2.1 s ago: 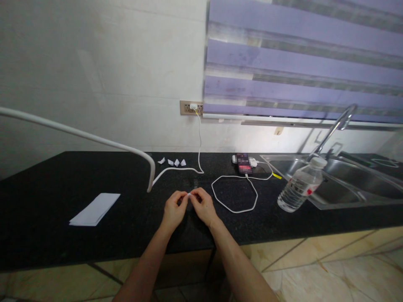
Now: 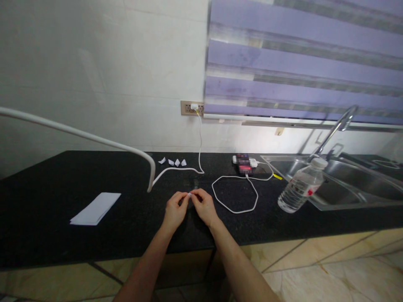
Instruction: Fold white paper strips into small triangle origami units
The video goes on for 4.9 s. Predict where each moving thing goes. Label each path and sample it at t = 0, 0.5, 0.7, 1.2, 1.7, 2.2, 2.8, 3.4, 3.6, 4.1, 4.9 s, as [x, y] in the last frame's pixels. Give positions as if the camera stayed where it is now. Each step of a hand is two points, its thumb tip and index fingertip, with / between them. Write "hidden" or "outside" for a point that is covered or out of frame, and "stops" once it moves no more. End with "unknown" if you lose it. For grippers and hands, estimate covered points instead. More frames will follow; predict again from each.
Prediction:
left hand: [188, 196]/[191, 197] [187, 196]/[186, 190] [186, 196]/[186, 193] [187, 195]/[188, 191] [188, 195]/[188, 190] [187, 196]/[187, 189] [185, 194]/[184, 188] [185, 194]/[183, 188] [185, 194]/[183, 188] [185, 193]/[186, 189] [189, 198]/[190, 192]

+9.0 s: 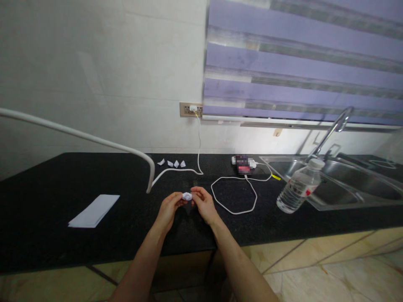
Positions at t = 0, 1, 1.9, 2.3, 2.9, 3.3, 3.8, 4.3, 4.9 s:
right hand: [192, 194]/[192, 191] [190, 196]/[190, 191] [191, 196]/[188, 195] [191, 197]/[189, 195] [190, 197]/[189, 200] [193, 194]/[190, 195] [192, 194]/[189, 198] stops

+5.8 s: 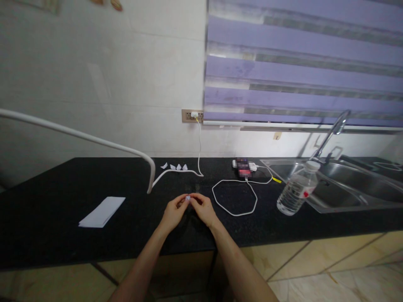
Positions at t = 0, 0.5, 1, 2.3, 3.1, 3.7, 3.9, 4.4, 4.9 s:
left hand: [190, 200]/[191, 195] [187, 202]/[187, 194] [186, 202]/[186, 196] [185, 202]/[185, 200] stops
right hand: [191, 199]/[187, 197] [191, 204]/[186, 195] [187, 206]/[184, 199] [192, 203]/[189, 199] stops

